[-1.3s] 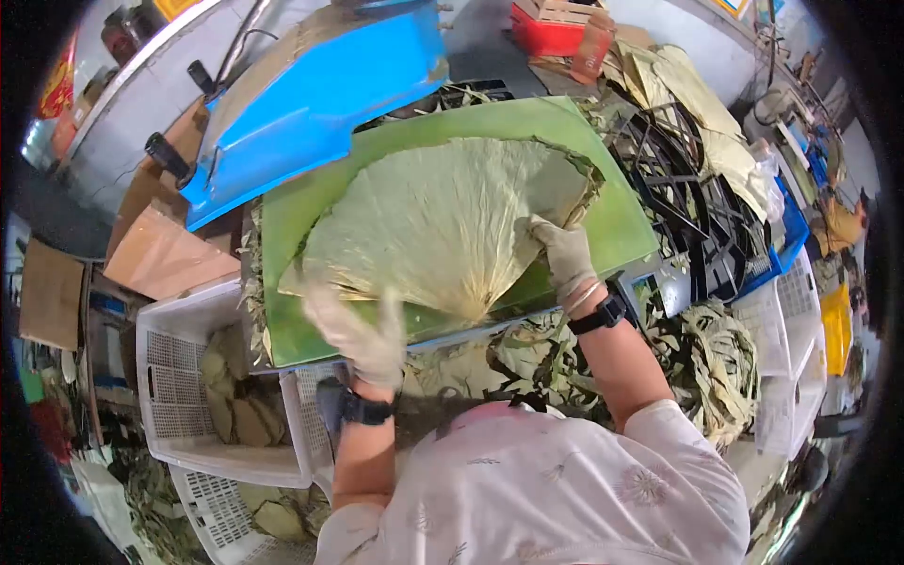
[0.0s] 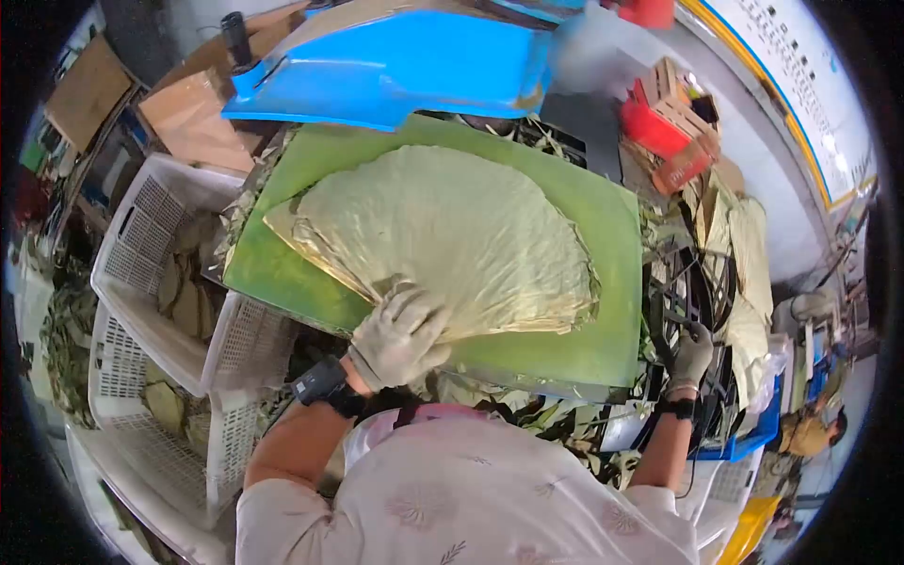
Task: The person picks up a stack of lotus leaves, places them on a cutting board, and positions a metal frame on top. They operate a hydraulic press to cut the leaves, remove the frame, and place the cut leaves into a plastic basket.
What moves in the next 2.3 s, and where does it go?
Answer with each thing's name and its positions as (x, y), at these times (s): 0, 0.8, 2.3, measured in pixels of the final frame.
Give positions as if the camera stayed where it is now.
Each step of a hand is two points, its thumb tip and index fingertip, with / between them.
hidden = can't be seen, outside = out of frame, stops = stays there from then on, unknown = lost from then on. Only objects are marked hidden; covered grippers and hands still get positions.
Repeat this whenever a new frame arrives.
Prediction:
stack of fan-shaped lotus leaves: (435, 240) (430, 241) (446, 254)
fan-shaped black metal cutting frame: (681, 311) (456, 235) (418, 231)
left hand: (441, 349)/(444, 310) (435, 354)/(436, 322) (236, 35)/(220, 23)
right hand: (684, 330)/(692, 322) (462, 245)/(456, 222) (636, 385)/(649, 384)

